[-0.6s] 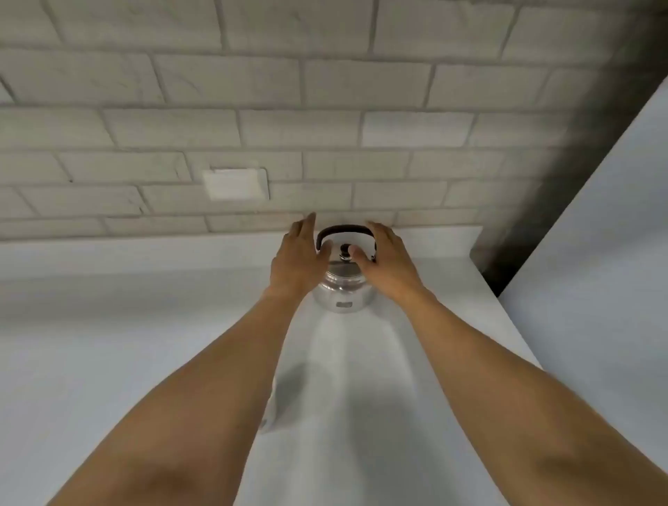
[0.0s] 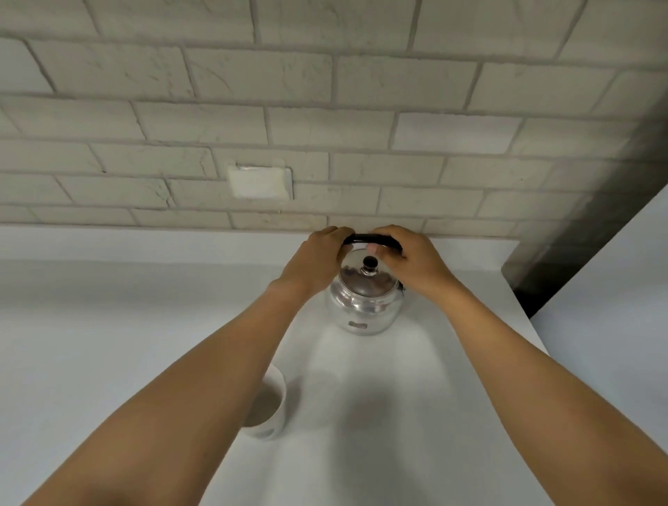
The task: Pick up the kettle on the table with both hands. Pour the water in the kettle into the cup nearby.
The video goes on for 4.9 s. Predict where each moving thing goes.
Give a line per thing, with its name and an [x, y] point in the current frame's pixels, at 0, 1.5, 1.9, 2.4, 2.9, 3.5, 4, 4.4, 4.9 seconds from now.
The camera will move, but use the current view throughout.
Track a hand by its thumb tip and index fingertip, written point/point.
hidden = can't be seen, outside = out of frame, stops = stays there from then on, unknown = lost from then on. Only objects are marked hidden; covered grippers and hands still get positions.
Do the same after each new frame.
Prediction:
silver kettle with black handle: [366, 290] [370, 419] [364, 409] [360, 401] [356, 400] [358, 393] [360, 391] [359, 388] [355, 385]
left hand: [345, 243]/[350, 237] [376, 431]/[333, 357] [355, 420]/[321, 355] [345, 418]/[319, 355] [337, 417]/[318, 355] [333, 416]/[318, 354] [329, 415]/[315, 356] [324, 414]/[313, 353] [321, 418]/[308, 354]
right hand: [371, 246]/[368, 239] [302, 357]/[304, 325] [253, 362]/[258, 330] [230, 364]/[252, 340] [216, 367]/[246, 335] [212, 360]/[241, 329] [214, 358]/[239, 322] [214, 359]/[232, 322] [204, 362]/[231, 345]

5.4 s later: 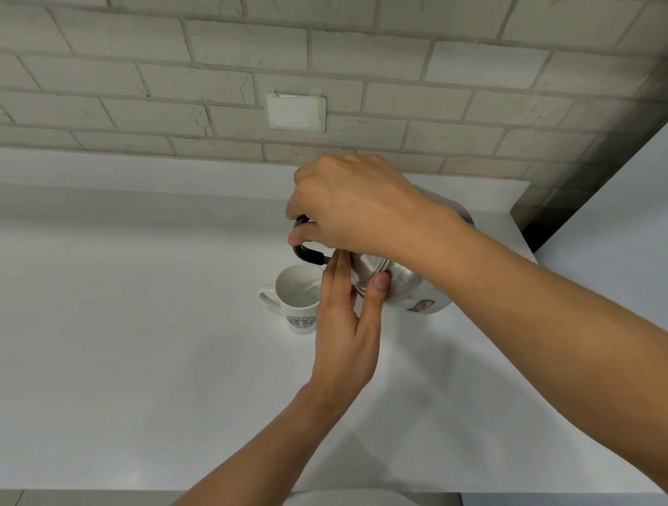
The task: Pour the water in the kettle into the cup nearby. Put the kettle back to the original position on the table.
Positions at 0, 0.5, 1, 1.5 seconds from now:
silver kettle with black handle: [399, 258] [405, 274] [409, 248] [379, 210]
left hand: [376, 268]/[356, 233] [380, 266]/[357, 252] [368, 200]/[375, 192] [350, 170]/[352, 172]
right hand: [284, 227]/[304, 210] [368, 204]/[373, 183] [410, 187]/[413, 173] [410, 182]/[407, 175]

